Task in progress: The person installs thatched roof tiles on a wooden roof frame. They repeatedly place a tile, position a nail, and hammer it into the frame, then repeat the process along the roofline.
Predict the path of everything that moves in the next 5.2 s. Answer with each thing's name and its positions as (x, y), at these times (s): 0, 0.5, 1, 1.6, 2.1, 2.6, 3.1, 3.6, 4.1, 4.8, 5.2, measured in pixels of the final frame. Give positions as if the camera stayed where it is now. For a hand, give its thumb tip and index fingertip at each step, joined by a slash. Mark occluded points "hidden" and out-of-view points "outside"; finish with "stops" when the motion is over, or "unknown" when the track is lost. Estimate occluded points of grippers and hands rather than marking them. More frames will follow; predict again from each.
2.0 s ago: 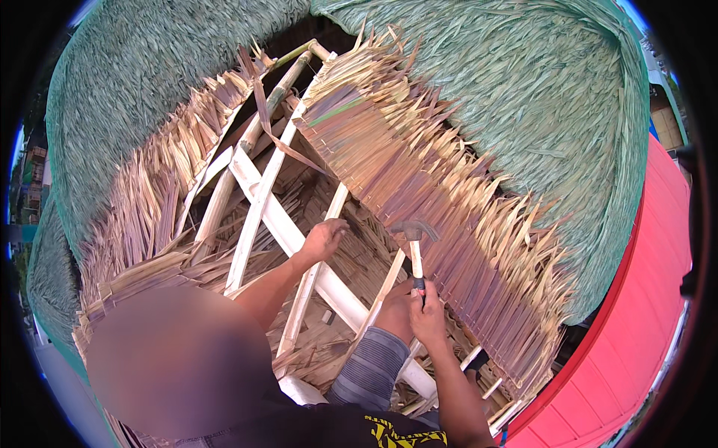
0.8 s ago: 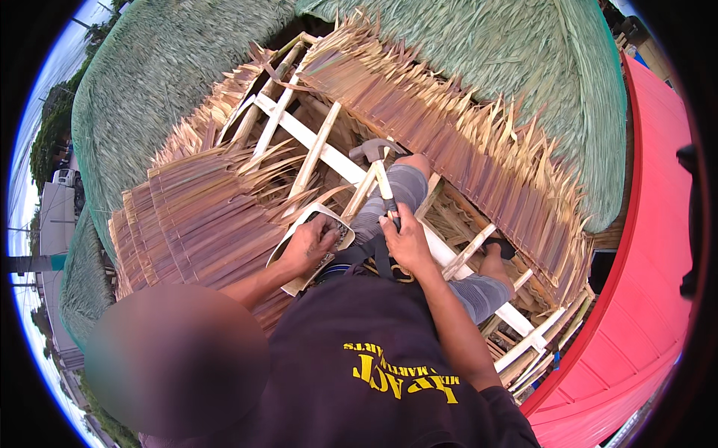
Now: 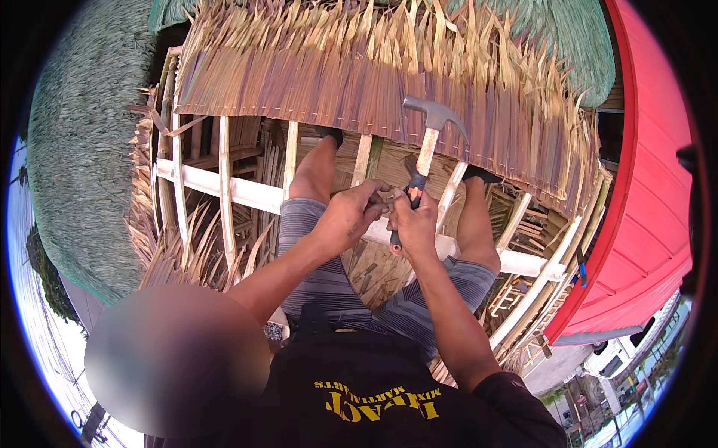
claw hammer: (427, 151) (406, 158) (395, 140) (414, 141) (443, 132) (383, 147) (468, 158) (483, 177) (472, 176) (475, 183) (521, 169)
small metal nails: (385, 198) (351, 140) (367, 132) hidden hidden hidden (440, 174) (459, 160) (455, 163) hidden hidden
left hand: (379, 207)/(381, 194) (356, 142)/(355, 136) (367, 136)/(366, 129) (353, 127)/(350, 128) (355, 129)/(351, 128) (354, 132)/(351, 131) (437, 175)/(439, 169) (460, 162)/(462, 156) (453, 166)/(451, 160) (438, 157)/(437, 157) (439, 158)/(437, 157)
right hand: (394, 193)/(396, 199) (398, 188)/(402, 189) (390, 169)/(397, 166) (400, 177)/(407, 174) (400, 151)/(407, 150) (393, 166)/(399, 163) (448, 171)/(450, 177) (469, 200)/(470, 202) (464, 196)/(464, 203) (467, 197)/(467, 200) (497, 182)/(498, 182)

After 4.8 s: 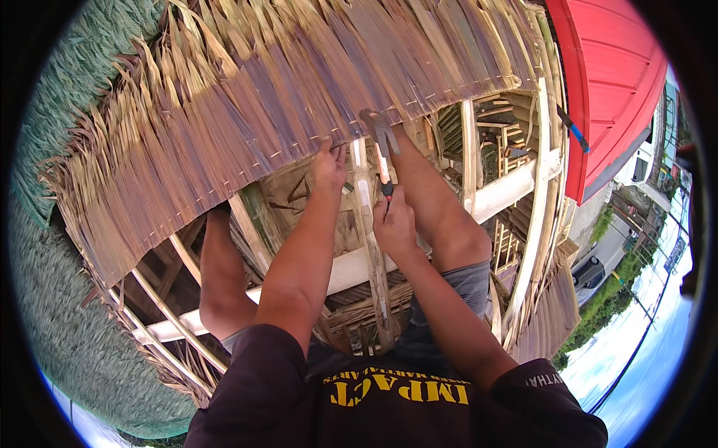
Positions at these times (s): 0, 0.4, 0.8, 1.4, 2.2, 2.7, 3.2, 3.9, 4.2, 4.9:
claw hammer: (381, 157) (427, 115) (372, 152) (357, 173) (277, 387) (370, 316) (487, 86) (493, 87) (493, 122) (540, 110)
left hand: (327, 137)/(327, 135) (328, 137)/(327, 135) (331, 137)/(328, 136) (287, 187)/(285, 176) (312, 411)/(305, 403) (359, 392)/(364, 382) (442, 115)/(446, 107) (458, 108)/(458, 102) (458, 108)/(458, 103) (443, 120)/(450, 97)
right hand: (381, 188)/(386, 185) (399, 174)/(402, 164) (383, 170)/(391, 170) (362, 207)/(370, 209) (313, 396)/(322, 375) (384, 343)/(395, 326) (469, 112)/(475, 115) (480, 114)/(486, 113) (498, 153)/(498, 152) (524, 143)/(525, 140)

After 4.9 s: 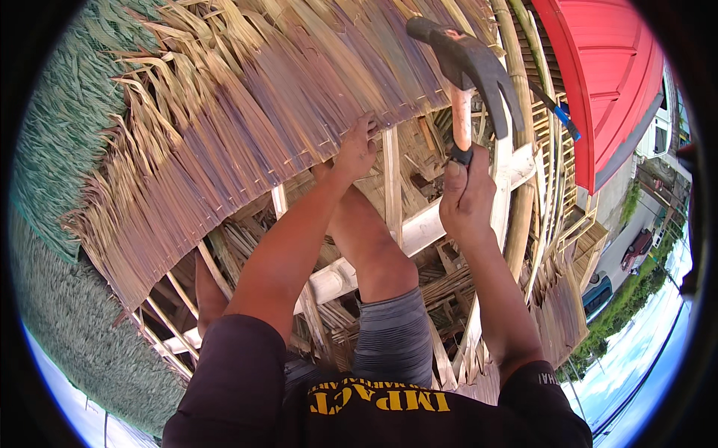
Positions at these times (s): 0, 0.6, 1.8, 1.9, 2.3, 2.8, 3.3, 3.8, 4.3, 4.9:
claw hammer: (461, 110) (200, 307) outside outside (214, 444) (196, 444) (152, 432) (243, 315) (525, 334) (382, 200)
brown palm thatch panel: (242, 424) (242, 424) (241, 428) (229, 420) (277, 424) (219, 445) (168, 404) (207, 297) (284, 196) (258, 196)
left hand: (367, 144)/(370, 116) (209, 325)/(199, 309) outside (178, 444)/(184, 447) outside outside (189, 426)/(172, 427) (192, 382)/(215, 359) (206, 316)/(203, 298) (287, 434)/(286, 426)
right hand: (439, 160)/(446, 153) (238, 326)/(230, 312) (217, 446)/(208, 447) outside outside/(221, 441) (205, 447)/(195, 443) (171, 436)/(154, 413) (238, 328)/(231, 328) (438, 361)/(499, 290) (340, 213)/(339, 201)

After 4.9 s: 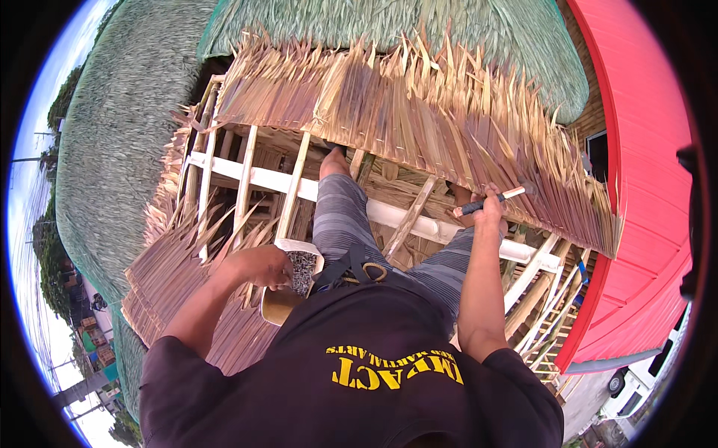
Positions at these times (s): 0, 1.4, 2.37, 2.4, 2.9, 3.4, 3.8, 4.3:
claw hammer: (507, 195) (505, 207) (579, 230) (573, 227) (534, 201) (526, 201) (520, 203) (525, 195)
brown palm thatch panel: (460, 151) (444, 169) (574, 183) (572, 184) (558, 183) (556, 181) (557, 181) (574, 191)
small metal nails: hidden hidden (499, 166) (498, 169) (489, 178) (502, 190) (505, 192) hidden
left hand: (290, 278)/(293, 274) (295, 157)/(294, 156) (499, 166)/(496, 163) (497, 169)/(495, 167) (488, 178)/(486, 175) (504, 194)/(505, 190) stops
right hand: (487, 187)/(490, 183) (486, 202)/(488, 196) (564, 225)/(566, 227) (557, 223)/(560, 226) (520, 204)/(529, 206) (520, 210)/(524, 211) stops

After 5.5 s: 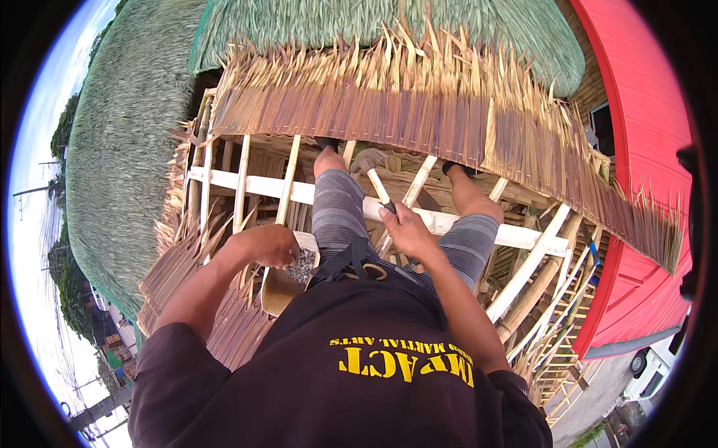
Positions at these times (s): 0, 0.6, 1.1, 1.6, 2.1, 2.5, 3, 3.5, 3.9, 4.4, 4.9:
claw hammer: (378, 187) (380, 193) (486, 195) (574, 223) (584, 215) (589, 214) (568, 222) (553, 227) (545, 223) (552, 209) (294, 134)
small metal nails: hidden hidden (451, 177) (561, 194) (562, 200) (562, 197) hidden hidden hidden hidden hidden
left hand: (291, 256)/(295, 256) (307, 264)/(308, 257) (452, 184)/(456, 183) (560, 195)/(563, 194) (563, 201)/(563, 199) (561, 198)/(563, 194) (561, 204)/(563, 193) (553, 233)/(550, 218) (550, 230)/(546, 218) (430, 145)/(429, 136) (229, 260)/(223, 254)
right hand: (384, 211)/(394, 218) (381, 222)/(392, 221) (477, 213)/(471, 222) (566, 230)/(568, 230) (572, 228)/(578, 226) (577, 217)/(582, 217) (561, 233)/(564, 237) (546, 243)/(553, 238) (541, 243)/(555, 240) (540, 224)/(548, 219) (292, 148)/(300, 145)

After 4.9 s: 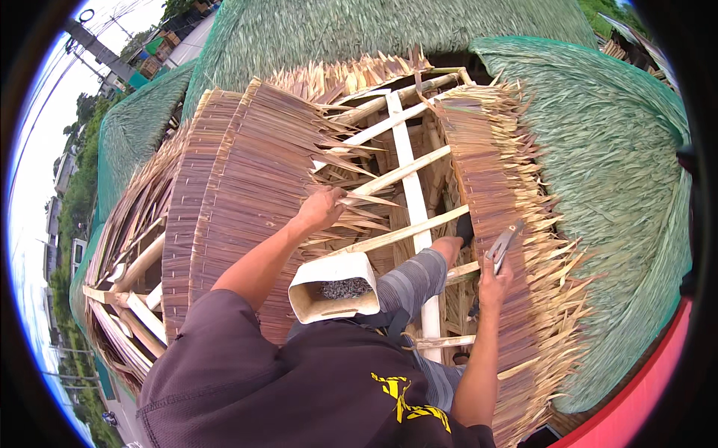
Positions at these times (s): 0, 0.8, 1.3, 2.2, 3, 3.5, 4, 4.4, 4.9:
claw hammer: (498, 255) (249, 245) (284, 165) (603, 171) (482, 277) (470, 277) (473, 275) (485, 276) (472, 272)
palm thatch panel with green leaf: (258, 196) (220, 252) (251, 224) (553, 109) (503, 218) (494, 230) (496, 227) (501, 228) (493, 231)
left hand: (343, 210)/(344, 196) (207, 230)/(194, 241) (427, 132)/(422, 130) (566, 154)/(564, 144) (474, 213)/(469, 215) (460, 212)/(454, 208) (464, 203)/(458, 200) (464, 192)/(463, 189) (457, 204)/(456, 203)
right hand: (487, 259)/(488, 261) (259, 240)/(228, 234) (294, 161)/(270, 148) (605, 181)/(604, 157) (481, 284)/(487, 269) (469, 284)/(475, 271) (471, 281)/(477, 270) (484, 282)/(490, 270) (472, 272)/(475, 268)

